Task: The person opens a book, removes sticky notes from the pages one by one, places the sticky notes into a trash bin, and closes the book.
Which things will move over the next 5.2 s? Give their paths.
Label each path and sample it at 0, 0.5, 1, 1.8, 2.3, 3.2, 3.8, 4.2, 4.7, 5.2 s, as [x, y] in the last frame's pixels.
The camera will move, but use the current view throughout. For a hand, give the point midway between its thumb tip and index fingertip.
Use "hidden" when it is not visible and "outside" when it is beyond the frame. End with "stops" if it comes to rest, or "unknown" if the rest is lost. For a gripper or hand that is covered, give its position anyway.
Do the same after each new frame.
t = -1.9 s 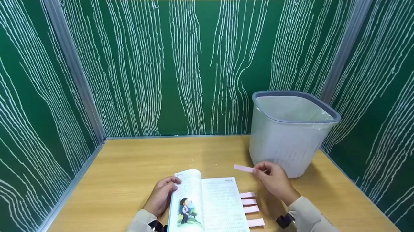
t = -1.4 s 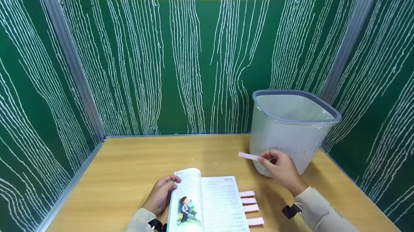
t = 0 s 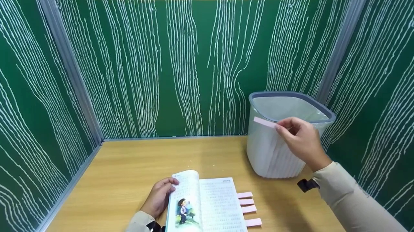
pink sticky note strip: [265, 122] [273, 112] [282, 102] [292, 97] [292, 97] hidden hidden hidden hidden hidden
right hand: [284, 124] [292, 114] [300, 104] [309, 100] [310, 100] [307, 103] [300, 108] [293, 119] [278, 135] [265, 158]

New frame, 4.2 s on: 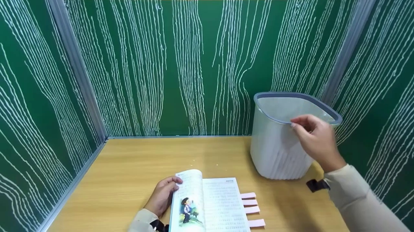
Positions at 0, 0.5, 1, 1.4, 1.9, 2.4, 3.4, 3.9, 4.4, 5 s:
left hand: [189, 184] [189, 183] [190, 183] [190, 183] [189, 184] [189, 183] [189, 184] [190, 184] [189, 184] [185, 175]
right hand: [299, 121] [283, 137] [269, 159] [263, 171] [254, 186] [253, 190] [252, 191] [247, 190] [227, 191] [208, 220]

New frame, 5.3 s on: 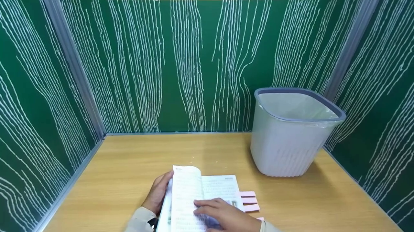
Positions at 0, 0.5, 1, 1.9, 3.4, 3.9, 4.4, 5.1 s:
blue square sticky note: [213, 221] [213, 221] [213, 221] [221, 212] [221, 206] [224, 201] [228, 198] [229, 192]
right hand: [206, 220] [207, 220] [210, 217] [220, 211] [232, 205] [237, 201] [239, 196] [245, 188]

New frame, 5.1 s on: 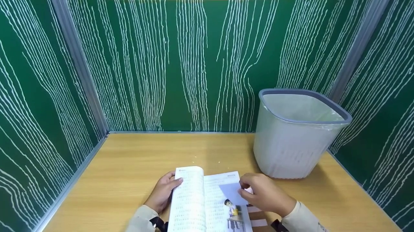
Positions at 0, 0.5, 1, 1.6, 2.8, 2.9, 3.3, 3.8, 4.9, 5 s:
blue square sticky note: [233, 193] [238, 184] [245, 168] [252, 154] [265, 131] [266, 130] [270, 125] [277, 118] [290, 99] [292, 98]
right hand: [247, 189] [254, 183] [261, 168] [270, 155] [281, 136] [282, 134] [284, 129] [294, 121] [307, 105] [308, 102]

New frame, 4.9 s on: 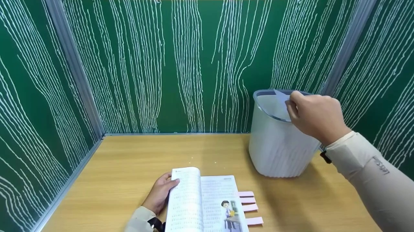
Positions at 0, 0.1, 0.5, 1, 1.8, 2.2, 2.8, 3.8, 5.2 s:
blue square sticky note: [283, 99] [285, 98] [287, 92] [287, 89] [287, 90] [285, 101] [285, 103] [285, 101] hidden
right hand: [299, 104] [300, 102] [302, 96] [301, 93] [303, 93] [299, 94] [299, 95] [299, 98] [286, 119]

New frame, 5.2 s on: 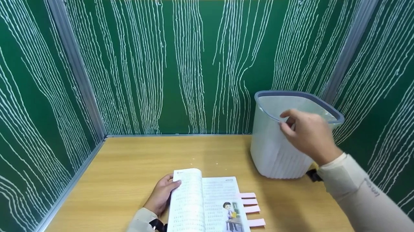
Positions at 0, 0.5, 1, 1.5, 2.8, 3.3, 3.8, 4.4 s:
right hand: [288, 119] [274, 143] [268, 165] [260, 183] [259, 193] stops

